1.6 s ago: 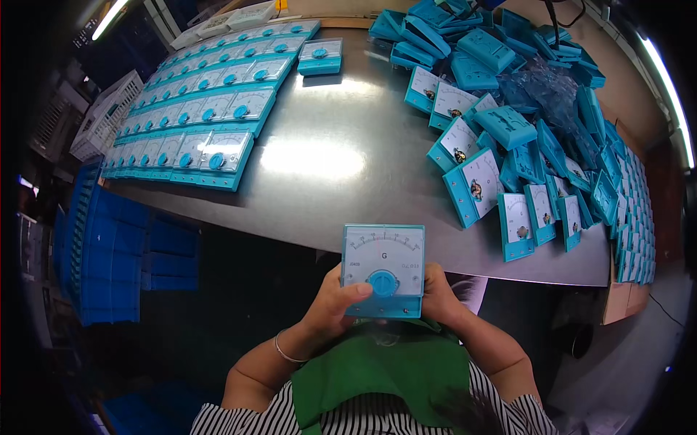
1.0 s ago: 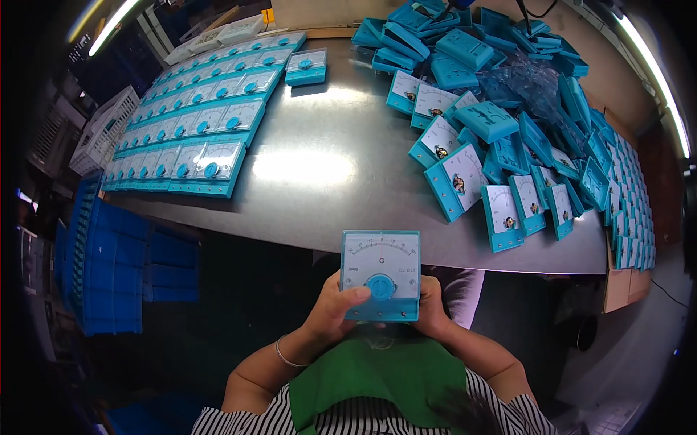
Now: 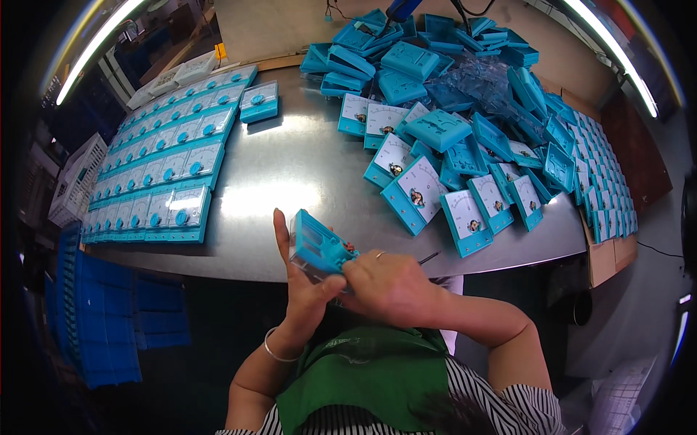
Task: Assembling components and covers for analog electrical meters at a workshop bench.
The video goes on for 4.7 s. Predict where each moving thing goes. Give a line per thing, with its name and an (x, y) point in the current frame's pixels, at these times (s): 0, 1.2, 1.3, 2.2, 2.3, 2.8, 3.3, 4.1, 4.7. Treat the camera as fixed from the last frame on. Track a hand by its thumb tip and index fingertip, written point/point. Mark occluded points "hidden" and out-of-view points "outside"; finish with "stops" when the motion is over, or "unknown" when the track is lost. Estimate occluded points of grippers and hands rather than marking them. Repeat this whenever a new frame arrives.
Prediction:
teal meter with clear cover: (322, 250) (249, 283) (248, 283) (241, 288) (245, 290) (280, 287) (289, 285) (257, 143) (263, 89)
teal back case: (439, 129) (439, 129) (439, 129) (317, 242) (327, 235) (339, 248) (322, 281) (270, 157) hidden
assembled teal meter: (259, 101) (259, 101) (259, 101) (259, 101) (259, 101) (259, 101) (259, 101) (259, 101) (272, 68)
left hand: (338, 272)/(277, 216) (223, 292)/(222, 242) (223, 292)/(222, 242) (216, 295)/(221, 248) (217, 297)/(223, 249) (300, 322)/(256, 252) (324, 325)/(280, 252) (279, 161)/(265, 141) (289, 84)/(279, 73)
right hand: (346, 294)/(356, 271) (311, 217)/(292, 216) (306, 220)/(288, 220) (337, 269)/(313, 252) (346, 257)/(323, 236) (355, 291)/(337, 236) (342, 331)/(328, 267) (342, 234)/(335, 218) (344, 239)/(333, 231)

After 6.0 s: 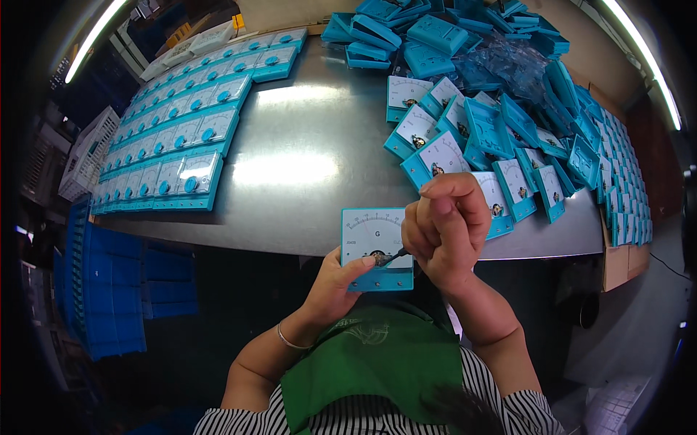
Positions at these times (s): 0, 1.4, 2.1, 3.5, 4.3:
meter dial panel: (377, 249) (354, 204) (380, 285) (287, 251) (360, 249)
left hand: (371, 259)/(379, 244) (354, 226)/(347, 208) (361, 304)/(376, 285) (276, 266)/(287, 250) (315, 244)/(352, 235)
right hand: (445, 200)/(428, 196) (495, 78)/(496, 78) (357, 224)/(341, 204) (382, 245)/(366, 208) (379, 253)/(363, 213)

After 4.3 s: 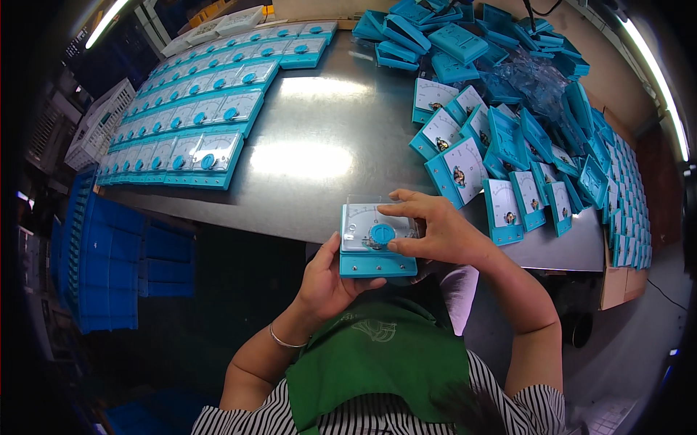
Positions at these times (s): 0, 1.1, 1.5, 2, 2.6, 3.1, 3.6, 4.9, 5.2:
meter dial panel: (378, 244) (379, 251) (388, 262) (384, 259) (390, 258) (388, 251) (388, 264) (324, 247) (293, 253)
clear cover with teal knob: (380, 224) (379, 241) (389, 251) (386, 249) (392, 248) (389, 242) (389, 255) (289, 240) (260, 245)
teal back case: (534, 128) (534, 128) (534, 128) (534, 128) (534, 128) (534, 128) (534, 128) (383, 197) (356, 197)
left hand: (332, 235)/(369, 229) (369, 275)/(378, 246) (372, 285)/(384, 257) (368, 282)/(382, 256) (374, 280)/(385, 255) (374, 275)/(383, 251) (373, 290)/(379, 263) (309, 263)/(304, 201) (280, 269)/(279, 204)
right hand: (397, 249)/(384, 208) (415, 258)/(409, 232) (390, 291)/(385, 279) (385, 291)/(382, 282) (388, 288)/(386, 280) (406, 269)/(396, 257) (440, 215)/(410, 231) (407, 230)/(405, 233) (381, 228)/(366, 187)

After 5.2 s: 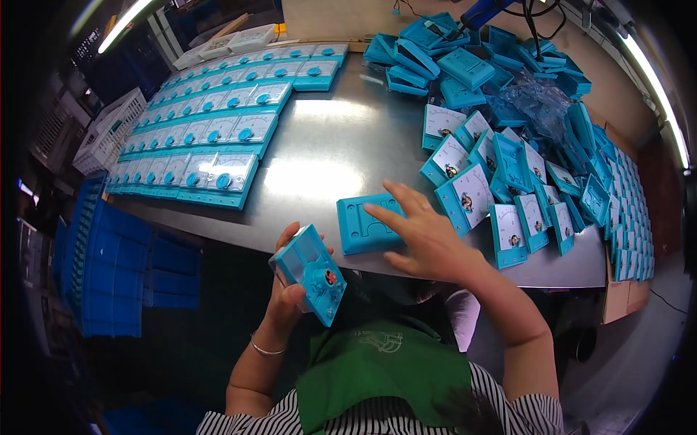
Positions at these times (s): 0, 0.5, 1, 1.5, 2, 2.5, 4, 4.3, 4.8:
meter dial panel: (310, 275) (342, 264) (348, 272) (313, 138) (308, 111) stops
clear cover with teal knob: (279, 266) (328, 267) (336, 279) (320, 131) (310, 105) stops
teal back case: (370, 223) (374, 271) (372, 274) (329, 151) (306, 130) stops
meter dial panel: (465, 199) (465, 199) (465, 199) (465, 199) (469, 201) (410, 249) (404, 240) (397, 241) (399, 243)
left hand: (298, 290)/(295, 226) (370, 309)/(334, 229) (380, 317)/(344, 242) (328, 147)/(319, 114) (446, 188)/(433, 187) (398, 267)/(403, 249) (399, 264)/(397, 251) (396, 269)/(394, 254) (399, 271)/(398, 256)
right hand: (392, 252)/(379, 212) (386, 321)/(390, 251) (377, 324)/(388, 255) (418, 273)/(415, 242) (425, 281)/(418, 259) (515, 225)/(502, 207) (518, 133)/(517, 127) (500, 125)/(503, 120) (492, 122)/(489, 111)

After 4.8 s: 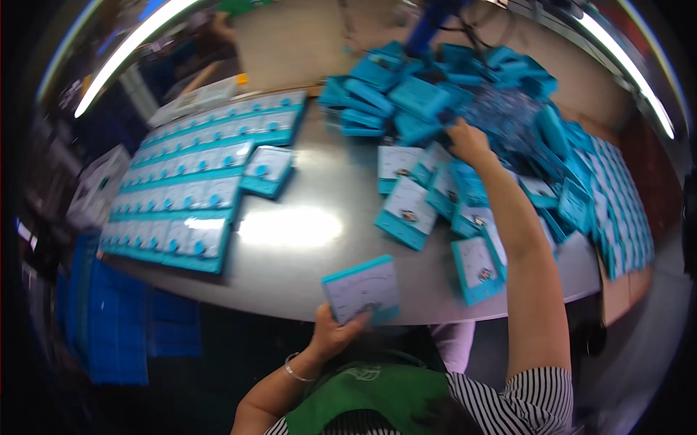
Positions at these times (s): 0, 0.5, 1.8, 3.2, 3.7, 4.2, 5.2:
meter dial panel: (362, 293) (374, 321) (348, 335) (349, 313) (366, 333) (377, 338) (333, 281)
clear cover with teal knob: hidden (391, 233) (369, 279) (351, 297) (366, 324) (377, 330) (310, 275)
left hand: (367, 317)/(366, 303) (370, 341)/(374, 324) (350, 356)/(350, 335) (321, 305)/(353, 304) (349, 345)/(364, 323) (361, 351)/(374, 333) (349, 304)/(300, 248)
right hand: (457, 146)/(453, 135) (410, 202)/(393, 187) (393, 303)/(385, 264) (393, 319)/(386, 317) (377, 348)/(371, 339) (382, 357)/(379, 347) (373, 307)/(381, 287)

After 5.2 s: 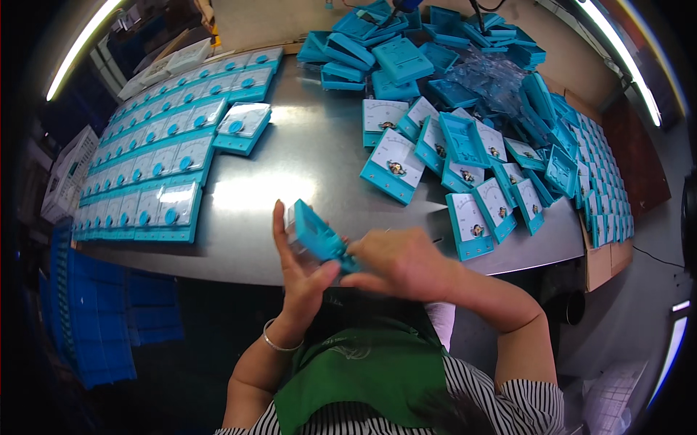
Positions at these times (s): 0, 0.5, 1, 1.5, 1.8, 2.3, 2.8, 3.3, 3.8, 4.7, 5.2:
meter dial panel: (242, 126) (242, 126) (242, 126) (242, 126) (242, 126) (242, 126) (242, 126) (246, 109) stops
clear cover with teal knob: (244, 120) (244, 120) (244, 120) (244, 120) (244, 120) (244, 120) (244, 120) (247, 103) stops
meter dial panel: (320, 239) (294, 280) (284, 300) (307, 283) (310, 287) (308, 286) (252, 206) (234, 158) (226, 155) stops
clear cover with teal knob: (294, 234) (257, 275) (260, 297) (294, 288) (298, 295) (296, 294) (254, 198) (233, 151) (227, 147) stops
teal back case: (463, 139) (400, 164) (348, 254) (336, 285) (333, 287) (330, 285) (277, 215) (241, 178) (229, 180) stops
meter dial panel: (393, 166) (393, 166) (393, 166) (393, 166) (393, 166) (393, 166) (393, 166) (393, 166) (383, 176) (361, 275) (363, 251)
left hand: (338, 265)/(279, 207) (294, 309)/(265, 234) (291, 336)/(257, 257) (339, 329)/(292, 249) (343, 334)/(298, 257) (340, 330)/(296, 254) (277, 220)/(262, 179) (274, 139)/(256, 113) (386, 169)/(379, 164) (358, 282)/(361, 264) (351, 274)/(349, 259)
right hand: (363, 267)/(371, 245) (419, 190)/(420, 181) (368, 268)/(353, 223) (351, 337)/(347, 258) (348, 337)/(347, 260) (340, 332)/(344, 259) (316, 239)/(309, 215) (325, 239)/(315, 225) (341, 286)/(326, 277) (429, 214)/(417, 194) (405, 170)/(391, 152)

